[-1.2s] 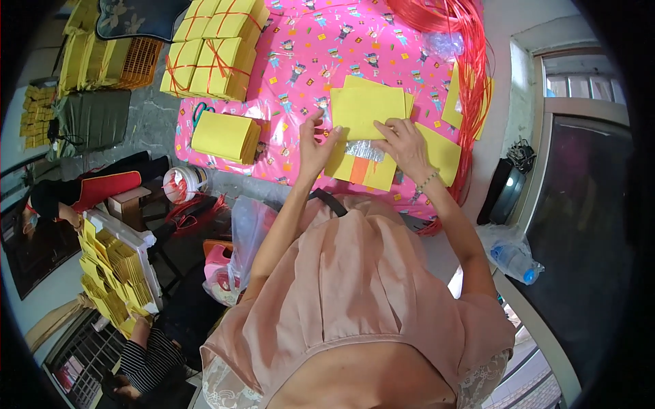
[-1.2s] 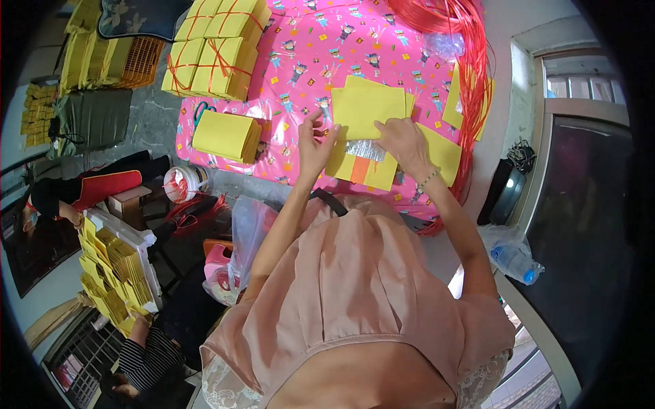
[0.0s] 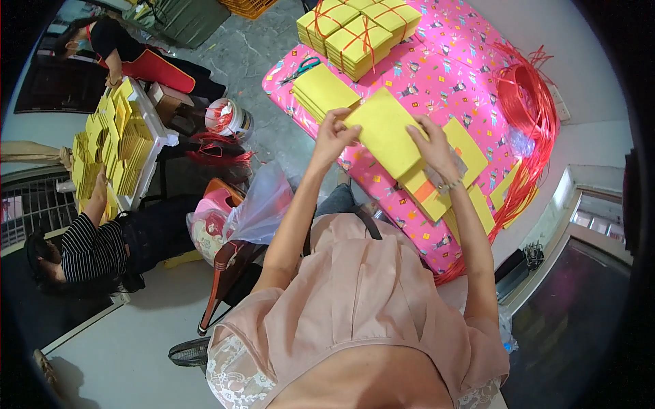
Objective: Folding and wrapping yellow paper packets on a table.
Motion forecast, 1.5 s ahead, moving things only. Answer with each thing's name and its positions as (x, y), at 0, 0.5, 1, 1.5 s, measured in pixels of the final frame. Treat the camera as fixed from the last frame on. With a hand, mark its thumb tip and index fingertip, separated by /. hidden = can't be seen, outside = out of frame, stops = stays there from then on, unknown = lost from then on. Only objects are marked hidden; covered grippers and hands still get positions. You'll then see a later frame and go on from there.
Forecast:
folded yellow paper packet: (387, 131) (330, 95) (327, 101) (329, 102)
left hand: (361, 129)/(353, 111) (309, 88)/(302, 82) (309, 97)/(301, 92) (310, 97)/(302, 90)
right hand: (408, 127)/(409, 118) (345, 89)/(354, 86) (345, 97)/(351, 92) (344, 101)/(355, 93)

